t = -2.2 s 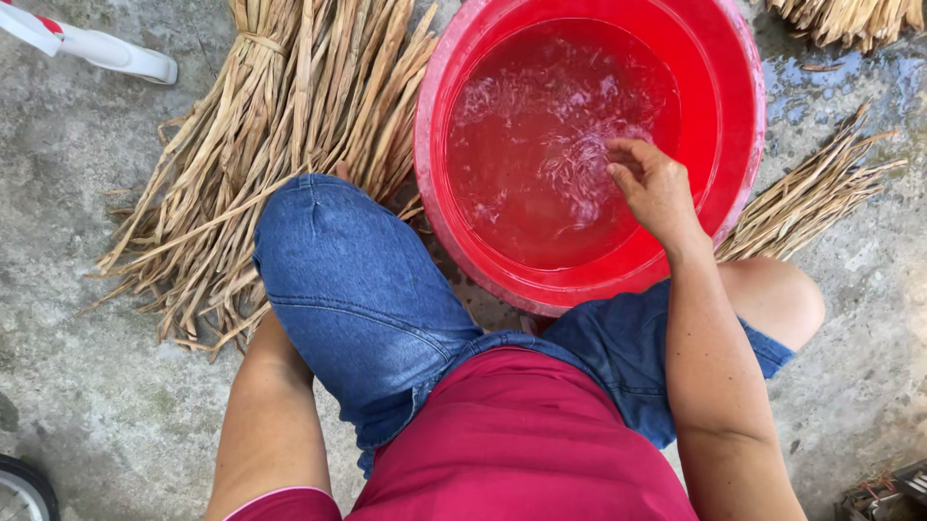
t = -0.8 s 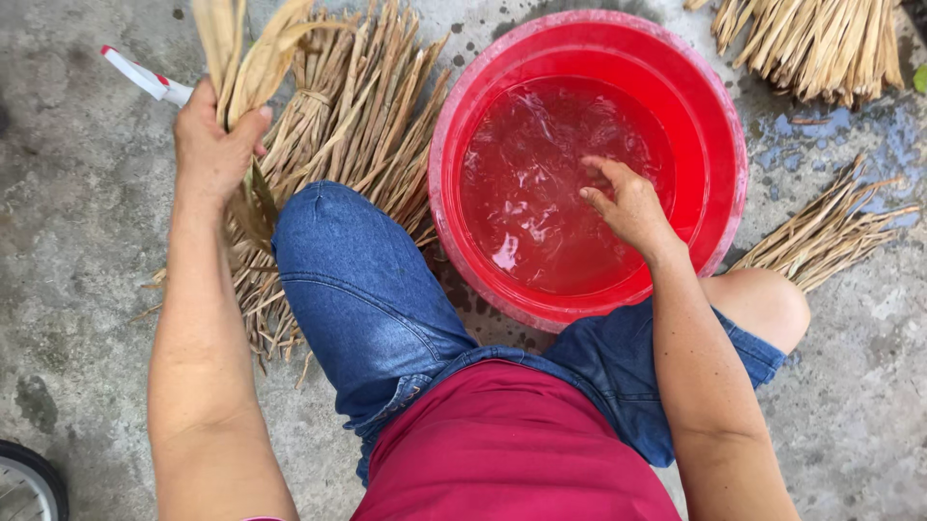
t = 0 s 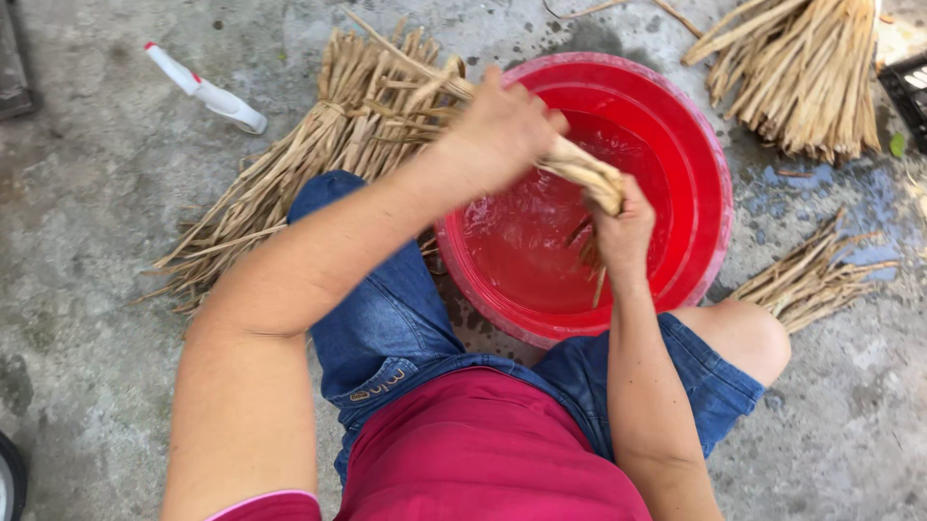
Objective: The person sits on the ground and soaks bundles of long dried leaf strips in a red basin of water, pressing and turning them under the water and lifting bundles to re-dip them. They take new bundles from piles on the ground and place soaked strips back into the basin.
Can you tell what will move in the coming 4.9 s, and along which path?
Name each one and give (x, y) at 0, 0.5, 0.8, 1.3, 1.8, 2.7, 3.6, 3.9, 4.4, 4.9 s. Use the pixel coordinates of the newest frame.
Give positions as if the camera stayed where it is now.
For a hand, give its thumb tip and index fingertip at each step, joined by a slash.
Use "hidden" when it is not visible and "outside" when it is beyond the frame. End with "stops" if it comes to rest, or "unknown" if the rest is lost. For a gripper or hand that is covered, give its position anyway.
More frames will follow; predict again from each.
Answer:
bunch of dried leaf strips: (558, 152) (674, 170) (642, 189) (614, 215) (584, 207) (576, 201) (567, 180) (569, 186) (581, 216) (577, 206)
left hand: (526, 138)/(535, 128) (337, 60)/(342, 45) (244, 125)/(235, 109) (458, 187)/(460, 160) (542, 270)/(521, 251) (562, 226)/(578, 248) (546, 202)/(566, 221) (555, 223)/(556, 232) (564, 289)/(561, 287) (570, 213)/(582, 221)
right hand: (588, 193)/(595, 182) (658, 202)/(666, 196) (631, 206)/(641, 196) (597, 243)/(623, 243) (557, 257)/(580, 251) (573, 229)/(567, 225) (552, 219)/(557, 210) (543, 229)/(544, 223) (560, 239)/(558, 245) (578, 209)/(574, 209)

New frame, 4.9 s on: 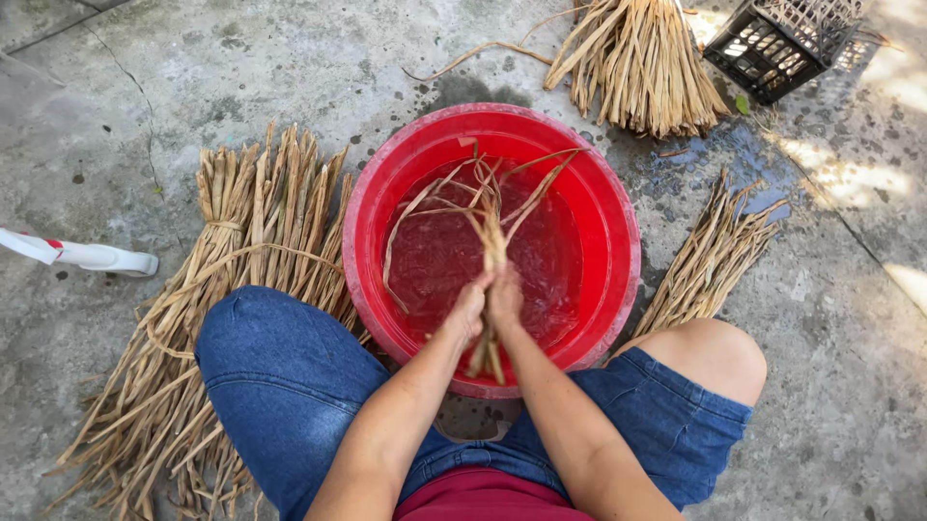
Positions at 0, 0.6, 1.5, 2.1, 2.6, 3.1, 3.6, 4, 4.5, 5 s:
bunch of dried leaf strips: (492, 253) (479, 258) (506, 277) (478, 259) (492, 274) (522, 289) (491, 271) (526, 300) (485, 271) (528, 262)
left hand: (487, 263)/(502, 266) (473, 255)/(499, 268) (508, 320)/(510, 321) (471, 249)/(494, 251) (502, 256)/(502, 275) (537, 294)/(525, 305) (504, 272)/(509, 282) (534, 307)/(525, 317) (493, 286)/(497, 297) (524, 292)/(533, 300)
right hand: (493, 256)/(491, 256) (480, 265)/(483, 253) (499, 296)/(501, 285) (480, 254)/(486, 244) (485, 247)/(479, 256) (563, 212)/(546, 213) (536, 209)/(510, 209) (544, 212)/(531, 216) (538, 215)/(507, 219) (633, 190)/(594, 187)

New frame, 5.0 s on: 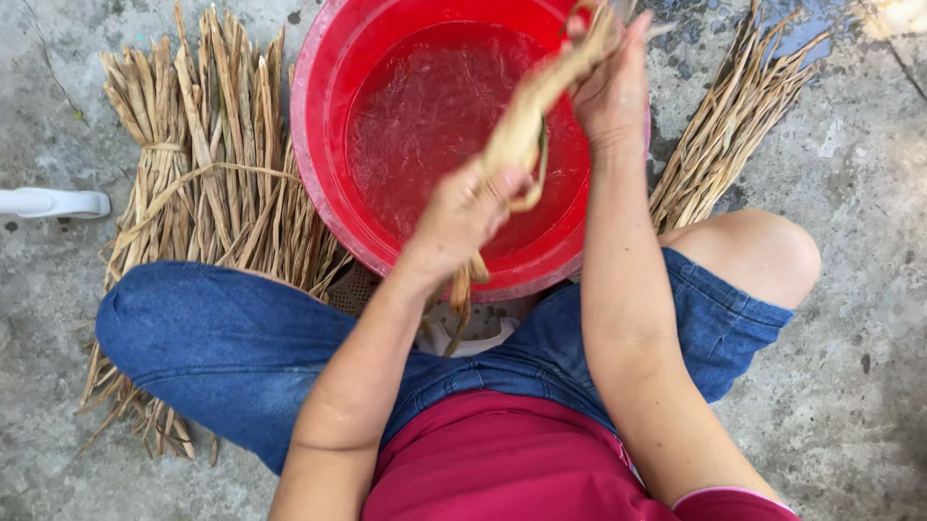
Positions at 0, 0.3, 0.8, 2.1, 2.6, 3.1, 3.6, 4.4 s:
bunch of dried leaf strips: (514, 137) (440, 129) (466, 146) (479, 148) (484, 142) (495, 142) (491, 142) (484, 131)
left hand: (509, 173)/(522, 182) (438, 76)/(412, 74) (458, 214)/(445, 210) (456, 240)/(462, 229) (463, 231)/(470, 227) (471, 235)/(476, 233) (465, 228)/(469, 226) (453, 206)/(452, 206)
right hand: (639, 27)/(590, 30) (551, 78)/(528, 81) (469, 194)/(473, 187) (495, 197)/(501, 187) (482, 176)/(483, 180) (471, 181)/(479, 187) (483, 180)/(465, 170) (488, 170)/(492, 156)

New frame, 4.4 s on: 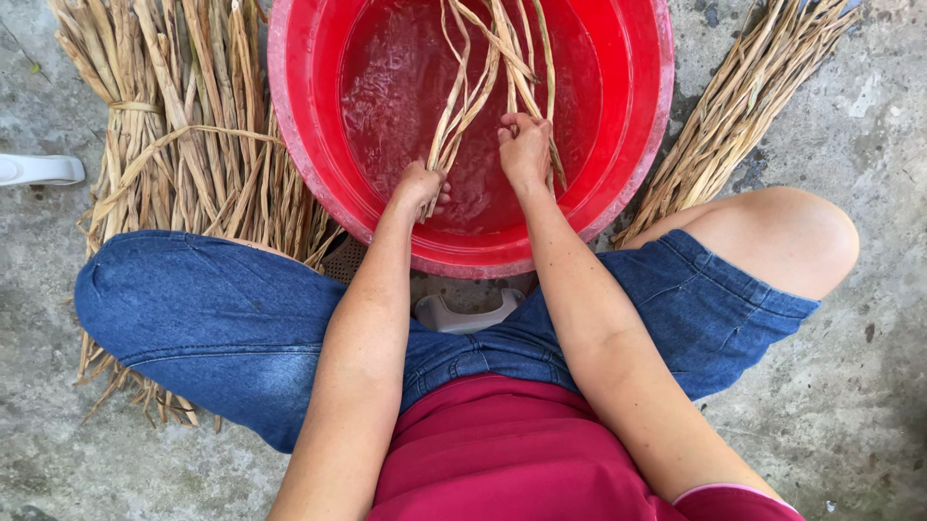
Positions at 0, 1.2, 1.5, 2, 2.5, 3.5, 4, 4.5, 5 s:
bunch of dried leaf strips: (490, 80) (463, 77) (457, 87) (466, 85) (461, 78) (464, 90) (465, 93) (458, 87) (485, 112)
left hand: (455, 163)/(454, 163) (455, 152)/(456, 157) (455, 163)/(454, 165) (479, 147)/(472, 162) (473, 138)/(464, 161) (482, 169)/(484, 155) (482, 178)/(484, 171) (478, 178)/(483, 165) (496, 198)/(487, 218)
right hand: (492, 123)/(497, 109) (506, 106)/(513, 95) (452, 174)/(447, 170) (522, 144)/(532, 138) (503, 139)/(523, 134) (462, 173)/(450, 172) (460, 137)/(450, 135) (446, 143)/(434, 152) (463, 121)/(460, 128)

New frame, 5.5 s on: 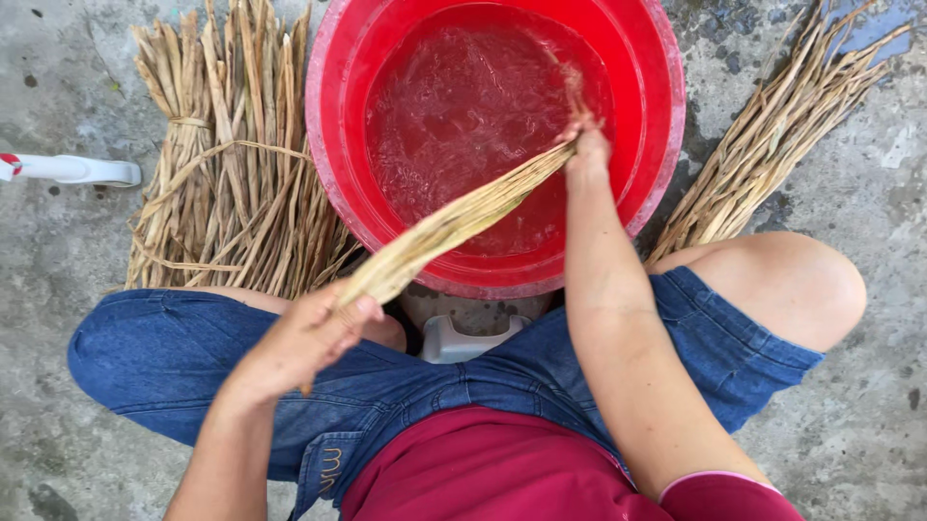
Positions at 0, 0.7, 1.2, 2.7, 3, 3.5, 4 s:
bunch of dried leaf strips: (471, 214) (507, 194) (380, 120) (487, 129) (452, 145) (694, 25) hidden
left hand: (366, 294)/(374, 313) (466, 268)/(464, 292) (290, 246)/(317, 265) (513, 173)/(492, 174) (486, 138)/(488, 146) (427, 66)/(448, 79) (425, 121)/(437, 123)
right hand: (595, 104)/(573, 105) (511, 132)/(512, 131) (637, 72)/(605, 81) (495, 195)/(494, 198) (479, 223)/(486, 216) outside/(914, 94) unknown

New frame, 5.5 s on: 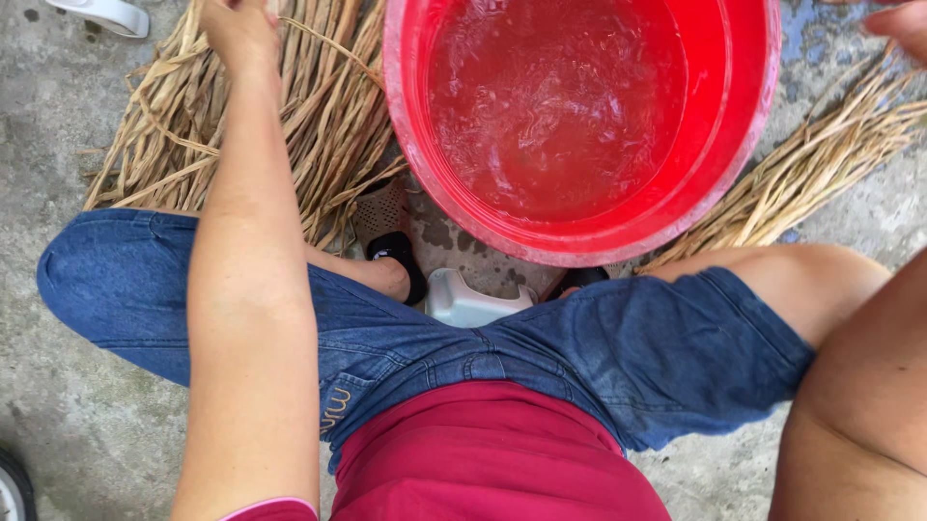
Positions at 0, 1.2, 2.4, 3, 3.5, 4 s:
thick bunch of dried leaf strips: hidden hidden (370, 59) outside (558, 77) (542, 91)

